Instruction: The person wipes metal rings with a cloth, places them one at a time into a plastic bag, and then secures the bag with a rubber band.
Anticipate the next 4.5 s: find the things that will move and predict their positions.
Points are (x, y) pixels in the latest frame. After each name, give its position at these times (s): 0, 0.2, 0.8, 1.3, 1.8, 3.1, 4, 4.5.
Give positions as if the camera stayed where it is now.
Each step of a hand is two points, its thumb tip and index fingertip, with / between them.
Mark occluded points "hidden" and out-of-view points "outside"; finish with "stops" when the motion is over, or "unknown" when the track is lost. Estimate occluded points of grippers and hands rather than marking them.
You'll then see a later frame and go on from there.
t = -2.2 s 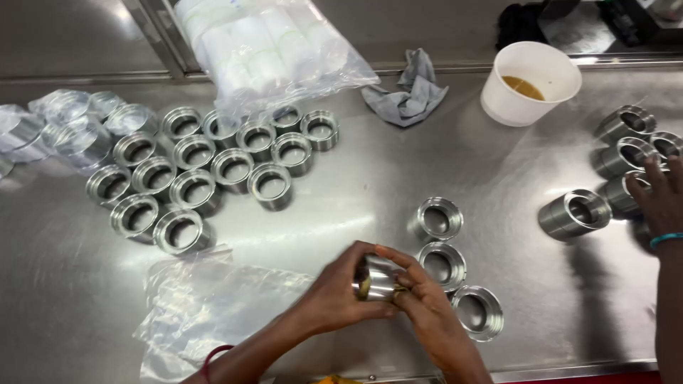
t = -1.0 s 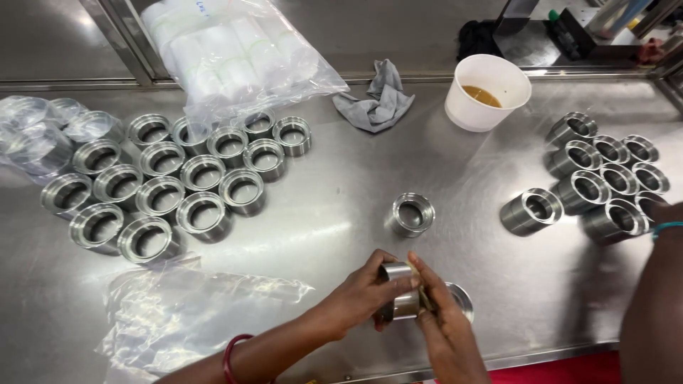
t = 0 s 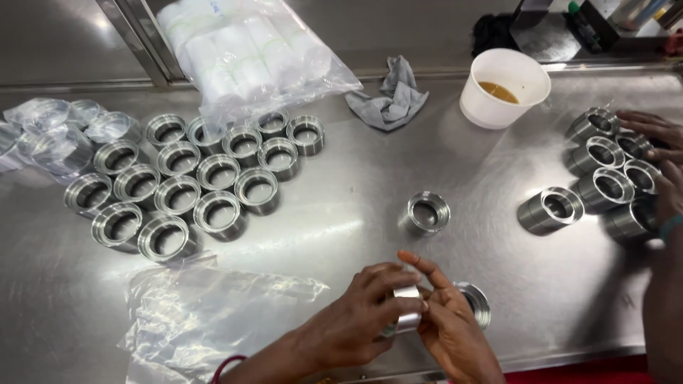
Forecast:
yellow wiping cloth: (423, 302) (384, 280) (458, 298) (389, 295) (533, 296) (457, 292) (496, 297) (488, 300)
steel ring: (403, 308) (395, 278) (315, 170) stops
steel ring: (427, 212) (427, 212) (430, 220) (398, 292) (326, 218) (289, 201) stops
steel ring: (472, 306) (472, 306) (472, 306) (472, 306) (472, 306) (343, 211) (259, 229) (259, 229)
steel ring: (598, 155) (598, 155) (598, 155) (598, 155) (598, 155) (598, 155) (490, 160) (458, 173)
steel ring: (605, 189) (605, 189) (605, 189) (605, 189) (605, 189) (605, 189) (495, 198) (487, 206)
steel ring: (552, 210) (552, 210) (552, 210) (552, 210) (552, 210) (552, 210) (552, 210) (482, 248)
left hand: (402, 348)/(419, 299) (406, 312)/(396, 253) (423, 259)/(453, 215) (411, 332)/(401, 262) (354, 247)/(371, 215) (363, 229)/(347, 192) (477, 227)/(492, 183) (464, 241)/(496, 202)
right hand: (415, 294)/(407, 258) (420, 288)/(410, 245) (466, 293)/(481, 258) (414, 297)/(408, 248) (531, 309)/(550, 273) (471, 301)/(470, 263) (511, 314)/(508, 290) (514, 310)/(512, 288)

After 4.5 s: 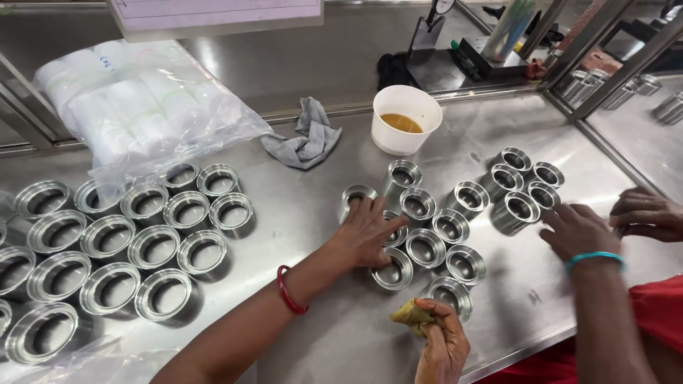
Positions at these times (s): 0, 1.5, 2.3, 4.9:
yellow wiping cloth: (412, 316) (452, 296) (460, 307) (409, 119)
steel ring: (360, 202) (280, 289) stops
steel ring: (393, 227) (324, 264) stops
steel ring: (425, 249) (425, 249) (380, 276) (372, 295)
steel ring: (392, 269) (332, 314) (325, 321) (325, 321)
left hand: (385, 261)/(405, 220) (344, 330)/(336, 268) (378, 307)/(376, 219) (239, 356)/(237, 333)
right hand: (436, 319)/(429, 299) (464, 303)/(470, 285) (473, 323)/(477, 301) (417, 119)/(429, 99)

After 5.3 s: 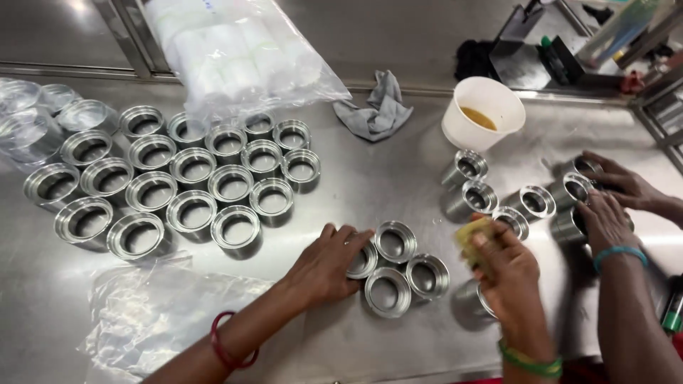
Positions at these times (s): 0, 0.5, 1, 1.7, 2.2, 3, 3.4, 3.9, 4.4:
yellow wiping cloth: (475, 239) (353, 292) (474, 284) (376, 292) (468, 290) (490, 284) (470, 279) (426, 292) (505, 312)
steel ring: (360, 259) (373, 285) (287, 228) stops
steel ring: (395, 242) (395, 242) (395, 242) (395, 242) (411, 239) (377, 177) (355, 134) stops
steel ring: (427, 276) (427, 276) (427, 276) (427, 276) (427, 276) (427, 276) (427, 276) (427, 276) (440, 279)
steel ring: (387, 292) (387, 292) (387, 292) (392, 289) (320, 193) stops
steel ring: (476, 198) (476, 198) (476, 198) (476, 198) (476, 198) (476, 198) (416, 218) (407, 282) (369, 175)
left hand: (359, 286)/(368, 223) (381, 312)/(368, 258) (348, 274)/(347, 218) (400, 329)/(401, 268) (403, 273)/(416, 224) (375, 213)/(383, 188) (425, 241)/(413, 203) (397, 309)/(409, 260) (429, 312)/(453, 252)
right hand: (483, 233)/(478, 220) (378, 300)/(371, 249) (477, 295)/(490, 260) (410, 304)/(404, 257) (473, 288)/(492, 263) (490, 292)/(512, 262) (473, 284)/(499, 256) (430, 297)/(424, 250) (511, 310)/(516, 295)

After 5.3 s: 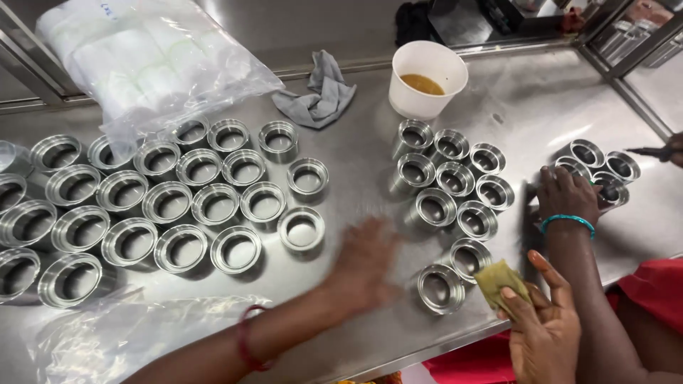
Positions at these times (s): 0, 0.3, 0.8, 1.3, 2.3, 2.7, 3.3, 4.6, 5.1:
yellow wiping cloth: (502, 286) (481, 320) (420, 283) (462, 299) (422, 278) (421, 275) (414, 280) (421, 272) (416, 272)
steel ring: (440, 288) (425, 294) (395, 275) (292, 175) stops
steel ring: (435, 208) (435, 208) (435, 208) (442, 210) (355, 231) (321, 135) (316, 131) stops
steel ring: (414, 135) (414, 135) (414, 135) (414, 135) (414, 135) (414, 135) (407, 130) (371, 148) (375, 243)
steel ring: (415, 171) (415, 171) (415, 171) (415, 171) (415, 171) (415, 171) (421, 164) (401, 190) (401, 190)
left hand: (397, 293)/(397, 237) (433, 329)/(436, 265) (401, 314)/(401, 251) (446, 239)/(439, 183) (364, 253)/(363, 212) (325, 175)/(327, 148) (414, 202)/(427, 136) (366, 170)/(372, 129) (386, 266)/(381, 226)
right hand: (506, 295)/(528, 259) (488, 310)/(509, 280) (420, 290)/(416, 250) (471, 290)/(483, 266) (424, 285)/(423, 261) (424, 278)/(417, 266) (422, 278)/(418, 268) (433, 273)/(438, 263) (425, 270)/(439, 247)

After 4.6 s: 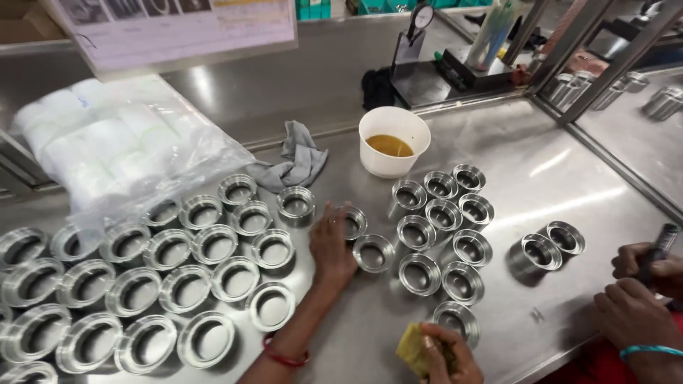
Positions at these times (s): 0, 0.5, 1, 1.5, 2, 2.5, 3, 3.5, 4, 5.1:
yellow wiping cloth: (417, 348) (410, 353) (368, 381) (419, 316) (429, 330) (407, 328) (405, 166) (385, 150) (408, 139) (426, 381)
steel ring: (350, 223) (361, 328) (383, 383) (330, 277) (293, 229) stops
steel ring: (372, 254) (372, 254) (372, 254) (372, 254) (379, 282) (373, 334) (339, 266) (330, 250) (319, 244) (318, 254)
steel ring: (419, 273) (419, 273) (419, 273) (419, 273) (419, 273) (419, 273) (419, 273) (419, 273) (419, 273) outside
left hand: (347, 245)/(349, 204) (376, 350)/(368, 304) outside/(376, 343) (345, 305)/(344, 261) (400, 303)/(386, 263) (372, 366)/(386, 309) (338, 300)/(348, 254) (325, 276)/(337, 245) (349, 290)/(361, 247) outside/(398, 340)
right hand: (430, 348)/(433, 335) (419, 350)/(430, 321) (401, 378)/(391, 324) (436, 323)/(430, 281) (434, 334)/(442, 291) (415, 332)/(405, 291) (405, 167)/(406, 145) (384, 151)/(384, 143) (416, 133)/(406, 122) (414, 375)/(402, 317)

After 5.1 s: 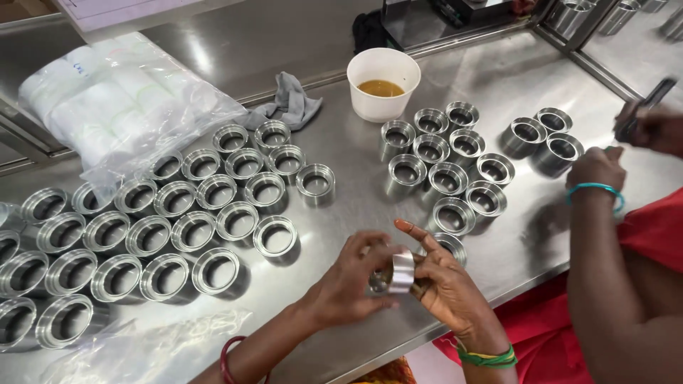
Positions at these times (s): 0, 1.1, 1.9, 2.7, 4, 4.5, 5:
yellow wiping cloth: (418, 275) (421, 282) (453, 259) (429, 238) (408, 254) (495, 243) (448, 257)
steel ring: (396, 272) (319, 210) stops
steel ring: (448, 251) (436, 279) (357, 201) stops
steel ring: (407, 172) (407, 172) (417, 173) (376, 164) (337, 136) stops
steel ring: (452, 217) (452, 217) (452, 217) (452, 217) (426, 251) (360, 161) (361, 155)
steel ring: (447, 179) (447, 179) (447, 179) (447, 179) (447, 179) (447, 179) (447, 217)
left hand: (405, 299)/(391, 242) (442, 301)/(436, 254) (427, 195)/(416, 152) (373, 192)/(390, 159) (427, 284)/(434, 231) (380, 202)/(389, 169) (442, 245)/(434, 241)
right hand: (407, 270)/(397, 226) (448, 288)/(444, 239) (462, 256)/(466, 238) (438, 245)/(438, 210) (439, 247)/(432, 209) (503, 255)/(513, 228) (447, 259)/(449, 221)

